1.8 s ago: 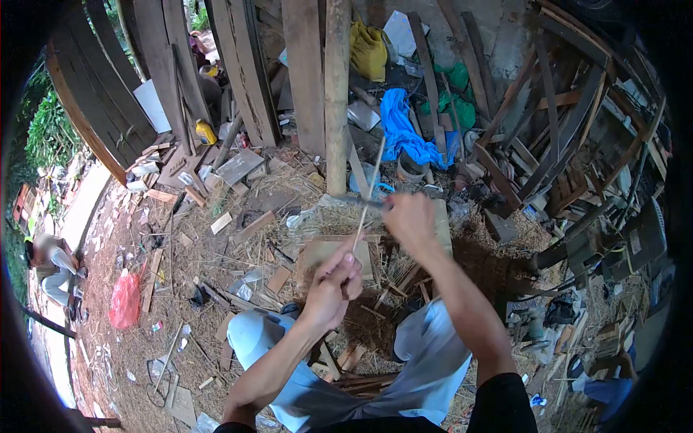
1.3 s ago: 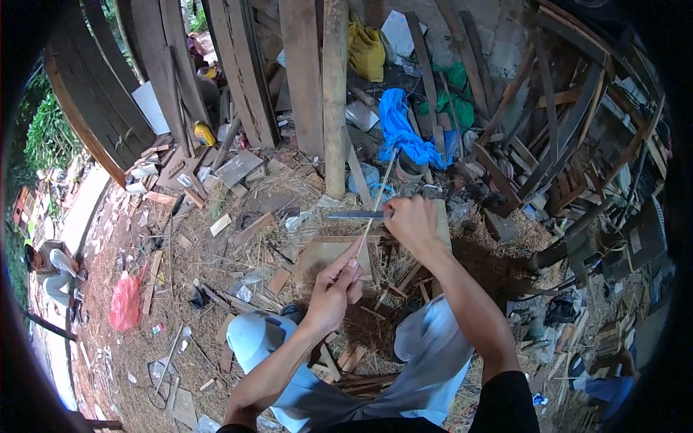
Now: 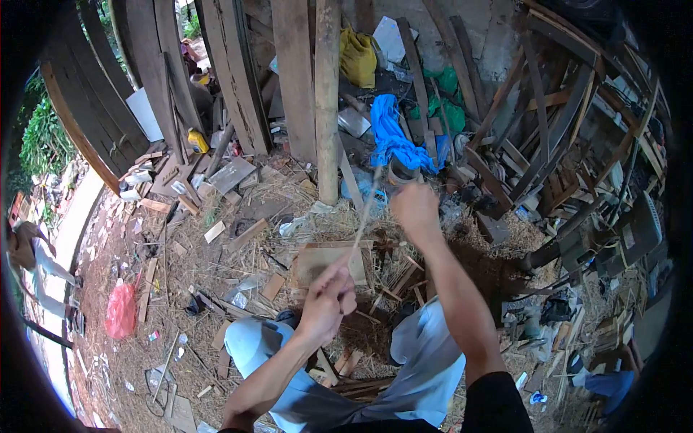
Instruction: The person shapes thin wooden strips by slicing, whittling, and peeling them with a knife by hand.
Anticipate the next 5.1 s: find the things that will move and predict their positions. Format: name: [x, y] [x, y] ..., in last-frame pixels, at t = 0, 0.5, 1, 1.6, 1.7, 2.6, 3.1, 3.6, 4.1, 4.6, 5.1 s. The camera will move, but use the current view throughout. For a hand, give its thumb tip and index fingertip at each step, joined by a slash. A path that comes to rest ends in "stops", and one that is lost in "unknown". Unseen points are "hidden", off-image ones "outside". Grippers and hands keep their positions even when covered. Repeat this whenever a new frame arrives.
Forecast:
thin wooden strip: [363, 222] [346, 207] [369, 222] [342, 202] [346, 201] [338, 201] [366, 221] [349, 218] [359, 224] [339, 247] [348, 246]
knife with dark handle: [388, 188] [332, 258] [413, 187] [329, 250] [336, 244] [352, 229] [386, 187] [428, 177] [405, 169] [391, 177] [354, 223]
left hand: [345, 268]/[353, 249] [329, 261]/[335, 241] [340, 277]/[347, 257] [329, 260]/[335, 240] [332, 261]/[336, 241] [320, 253]/[330, 234] [338, 268]/[351, 252] [320, 268]/[333, 251] [341, 269]/[353, 255] [338, 251]/[350, 243] [346, 253]/[353, 245]
right hand: [404, 192]/[405, 197] [352, 246]/[353, 245] [419, 191]/[421, 195] [350, 238]/[353, 239] [353, 229]/[359, 231] [363, 225]/[367, 229] [400, 194]/[405, 196] [421, 188]/[426, 196] [374, 190]/[370, 198] [368, 187]/[367, 205] [372, 224]/[370, 221]

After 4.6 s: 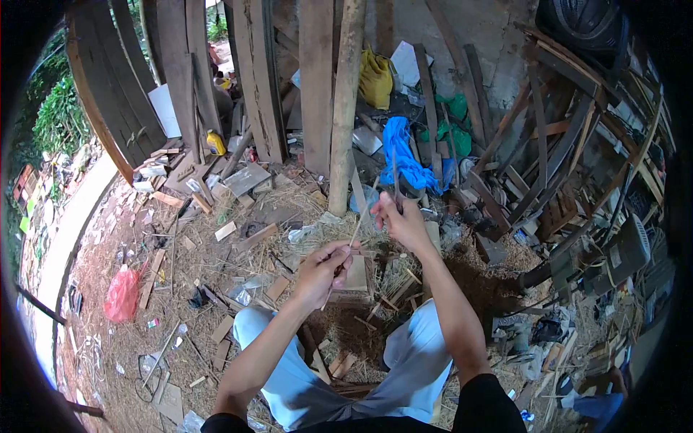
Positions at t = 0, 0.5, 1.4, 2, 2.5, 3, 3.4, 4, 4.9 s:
thin wooden strip: [349, 247] [356, 247] [354, 258] [341, 254] [362, 257] [363, 256] [350, 286] [346, 289] [350, 273]
knife with dark handle: [397, 192] [363, 230] [370, 224] [382, 225] [360, 237] [423, 195] [405, 205] [352, 247] [406, 202]
left hand: [349, 250]/[359, 245] [355, 252]/[361, 247] [355, 260]/[358, 252] [342, 260]/[342, 250] [359, 266]/[362, 255] [357, 272]/[362, 262] [360, 259]/[367, 251] [355, 257]/[362, 258] [353, 266]/[360, 262]
right hand: [378, 198]/[376, 214] [378, 231]/[376, 229] [386, 222]/[389, 224] [395, 226]/[397, 227] [377, 234]/[378, 236] [401, 204]/[393, 211] [377, 221]/[376, 229] [368, 243]/[371, 242] [373, 219]/[374, 228]

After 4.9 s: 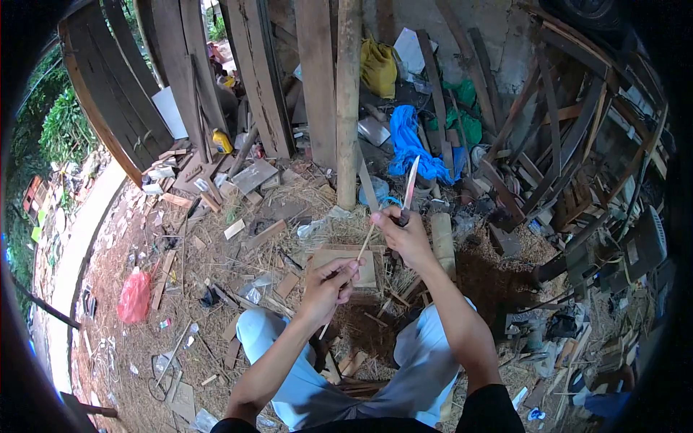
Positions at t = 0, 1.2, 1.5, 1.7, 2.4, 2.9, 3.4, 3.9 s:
knife with dark handle: [409, 196] [359, 244] [379, 216] [376, 220] [351, 238] [406, 195] [383, 220] [376, 213]
left hand: [353, 266]/[362, 262] [360, 251]/[368, 250] [353, 251]/[356, 237] [350, 257]/[356, 243] [347, 254]/[352, 243] [349, 259]/[359, 246] [351, 256]/[358, 239] [355, 252]/[362, 239]
right hand: [374, 216]/[377, 225] [373, 238]/[373, 237] [391, 214]/[397, 219] [394, 217]/[398, 221] [368, 235]/[371, 233] [388, 207]/[380, 220] [377, 225]/[379, 230] [395, 218]/[397, 220]

